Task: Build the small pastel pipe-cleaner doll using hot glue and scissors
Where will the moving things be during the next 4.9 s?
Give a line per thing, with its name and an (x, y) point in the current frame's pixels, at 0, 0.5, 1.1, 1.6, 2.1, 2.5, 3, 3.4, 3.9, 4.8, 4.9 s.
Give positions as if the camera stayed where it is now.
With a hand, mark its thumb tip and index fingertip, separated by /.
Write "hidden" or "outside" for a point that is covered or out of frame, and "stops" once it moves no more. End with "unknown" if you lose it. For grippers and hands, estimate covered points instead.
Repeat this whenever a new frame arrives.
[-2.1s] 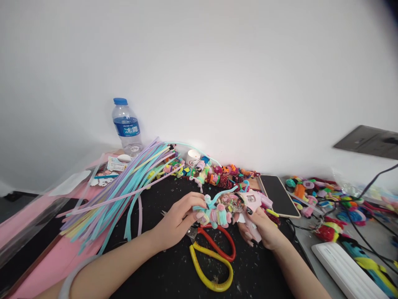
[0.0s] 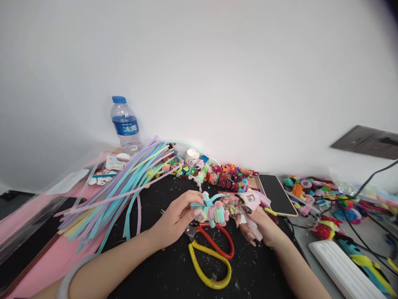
pastel pipe-cleaner doll: (210, 211) (209, 210) (190, 184) (187, 189) (215, 220) (215, 221) (214, 218) (213, 216) (213, 215) stops
pink hot glue gun: (246, 204) (247, 204) (252, 201) (239, 188) (235, 194) stops
left hand: (197, 208)/(203, 207) (196, 207)/(203, 206) (185, 183)/(187, 177) (186, 185)/(195, 188) (199, 217)/(208, 216) (198, 218)/(210, 218) (198, 215)/(209, 215) (198, 214)/(207, 212) (198, 212)/(207, 211) (200, 211)/(202, 202) (202, 211)/(203, 196)
right hand: (245, 209)/(239, 221) (246, 209)/(239, 220) (254, 204)/(241, 206) (241, 199)/(241, 186) unknown

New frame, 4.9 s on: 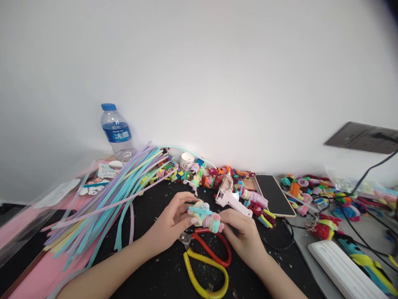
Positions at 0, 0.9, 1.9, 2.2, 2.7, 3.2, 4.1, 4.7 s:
pastel pipe-cleaner doll: (206, 218) (205, 217) (199, 207) (198, 207) (198, 206) (195, 203) stops
pink hot glue gun: (228, 197) (228, 197) (228, 197) (228, 197) (228, 197) (228, 197) (235, 218) (233, 218)
left hand: (195, 218)/(197, 202) (200, 227)/(202, 203) (191, 216)/(197, 208) (189, 214)/(195, 204) (187, 212)/(196, 204) stops
right hand: (221, 222)/(213, 225) (221, 225)/(211, 222) (214, 233)/(208, 233) (215, 234)/(206, 231) (209, 241)/(201, 236) (234, 208)/(236, 191) (228, 228)/(225, 212) (227, 228)/(223, 210)

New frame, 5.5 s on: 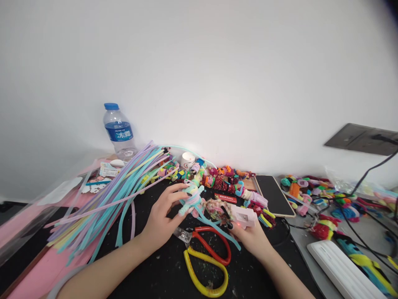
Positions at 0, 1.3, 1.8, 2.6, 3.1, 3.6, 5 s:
pastel pipe-cleaner doll: (193, 199) (194, 201) (194, 200) (199, 209) (203, 215) (204, 219) (203, 224)
pink hot glue gun: (234, 214) (236, 210) (242, 189) (237, 196) stops
left hand: (186, 209)/(190, 198) (185, 207)/(188, 199) (186, 207)/(190, 198) (192, 215)/(197, 204) (196, 217)/(199, 205) (199, 221)/(200, 207) (198, 228)/(202, 213)
right hand: (226, 222)/(222, 216) (227, 216)/(228, 219) (244, 199)/(245, 186) (217, 232)/(214, 233) (225, 222)/(221, 229) (224, 217)/(223, 228) (216, 226)/(216, 236)

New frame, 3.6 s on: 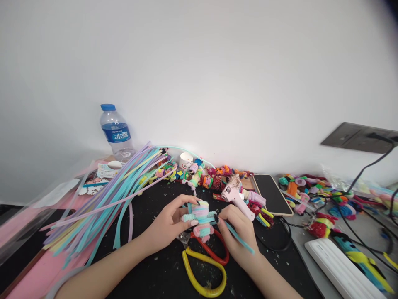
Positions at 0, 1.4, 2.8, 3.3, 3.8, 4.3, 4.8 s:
pastel pipe-cleaner doll: (202, 219) (201, 224) (201, 221) (203, 220) (202, 227) (201, 227) (198, 219)
left hand: (197, 221)/(198, 207) (196, 229)/(200, 213) (196, 216)/(196, 204) (201, 234)/(200, 205) (198, 230)/(204, 217) (199, 232)/(205, 221) (200, 222)/(201, 211)
right hand: (221, 217)/(221, 228) (214, 226)/(214, 236) (216, 224)/(216, 237) (217, 222)/(220, 238) (214, 225)/(218, 241) (213, 226)/(220, 242) (222, 225)/(220, 229)

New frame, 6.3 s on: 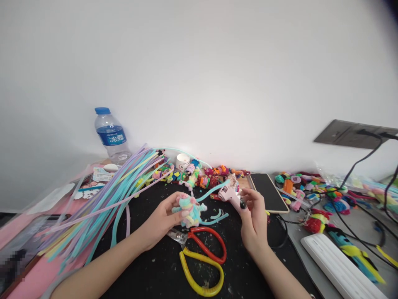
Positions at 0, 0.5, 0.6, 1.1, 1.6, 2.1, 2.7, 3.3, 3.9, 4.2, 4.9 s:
pastel pipe-cleaner doll: (190, 211) (187, 202) (185, 202) (182, 194) (184, 200) (185, 204) (185, 205) (183, 202) (183, 199) stops
pink hot glue gun: (231, 194) (236, 190) (235, 191) (247, 190) (226, 209) (225, 212) (225, 211) (224, 211) stops
left hand: (190, 210)/(191, 204) (185, 202)/(185, 196) (185, 201)/(185, 195) (181, 194)/(183, 185) (185, 204)/(183, 195) (180, 205)/(184, 200) (180, 205)/(183, 200) (182, 205)/(182, 197) (184, 204)/(182, 193) stops
right hand: (239, 204)/(239, 190) (238, 202)/(238, 188) (239, 201)/(239, 191) (236, 199)/(237, 193) (218, 218)/(218, 220) (218, 221)/(218, 225) (217, 219)/(219, 224) (217, 219)/(221, 228) (217, 218)/(222, 228) stops

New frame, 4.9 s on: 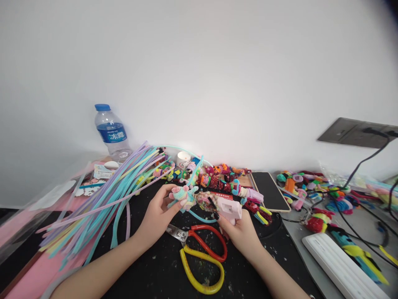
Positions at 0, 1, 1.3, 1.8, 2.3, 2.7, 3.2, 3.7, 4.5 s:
pastel pipe-cleaner doll: (184, 196) (181, 195) (180, 194) (178, 193) (191, 210) (195, 220) (190, 207) (190, 205) (189, 202)
pink hot glue gun: (225, 207) (225, 206) (225, 205) (230, 200) (233, 191) (234, 195) stops
left hand: (183, 200)/(181, 191) (180, 197)/(177, 190) (179, 196)/(176, 190) (178, 194)/(174, 187) (190, 213)/(190, 203) (190, 220)/(197, 215) (190, 210)/(191, 198) (190, 207)/(189, 198) (187, 201)/(187, 191)
right hand: (217, 216)/(225, 228) (218, 214)/(226, 229) (219, 214)/(226, 229) (226, 207)/(225, 205) (237, 200)/(240, 184) (232, 218)/(230, 218) (222, 222)/(221, 232) (217, 225)/(216, 234) (213, 222)/(204, 211)

